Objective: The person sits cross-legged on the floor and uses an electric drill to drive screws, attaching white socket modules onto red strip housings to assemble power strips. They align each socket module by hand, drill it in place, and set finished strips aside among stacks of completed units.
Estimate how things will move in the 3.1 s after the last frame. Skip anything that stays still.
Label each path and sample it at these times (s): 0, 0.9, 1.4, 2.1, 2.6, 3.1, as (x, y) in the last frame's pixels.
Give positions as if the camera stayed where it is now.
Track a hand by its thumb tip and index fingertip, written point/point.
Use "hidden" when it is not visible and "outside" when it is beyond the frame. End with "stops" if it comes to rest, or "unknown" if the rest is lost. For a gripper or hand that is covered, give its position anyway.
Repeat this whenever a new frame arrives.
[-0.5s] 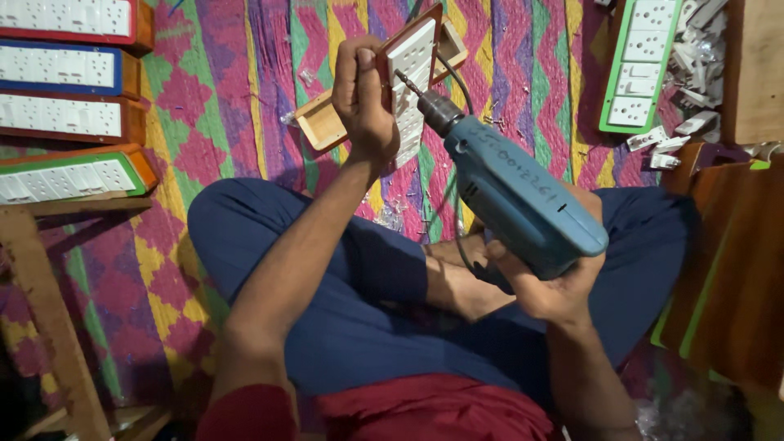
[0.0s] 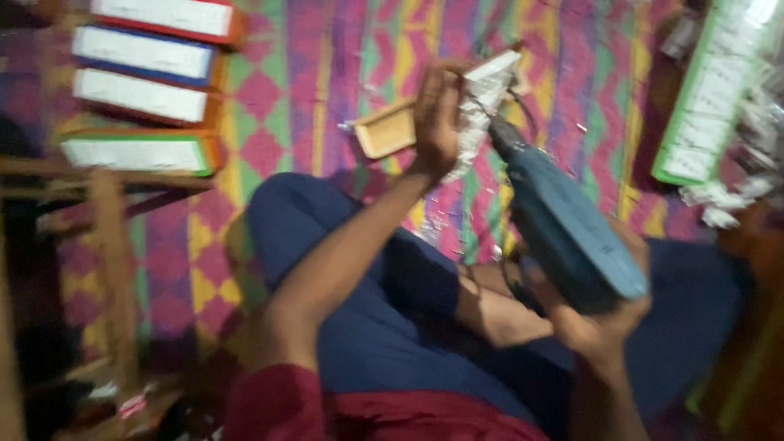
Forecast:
blue electric drill: (566, 227) (577, 205) (575, 203) (573, 201) (580, 201) (564, 204)
red-edged panel with white sockets: (480, 108) (464, 99) (467, 102) (466, 106) (464, 111) (475, 92)
left hand: (454, 91)/(464, 78) (470, 64)/(450, 30) (474, 69)/(471, 43) (473, 66)/(479, 63) (473, 70)/(474, 77) (452, 68)/(454, 68)
right hand: (528, 269)/(591, 222) (548, 248)/(567, 214) (546, 247)/(565, 213) (543, 241)/(578, 197) (550, 242)/(570, 209) (536, 249)/(554, 217)

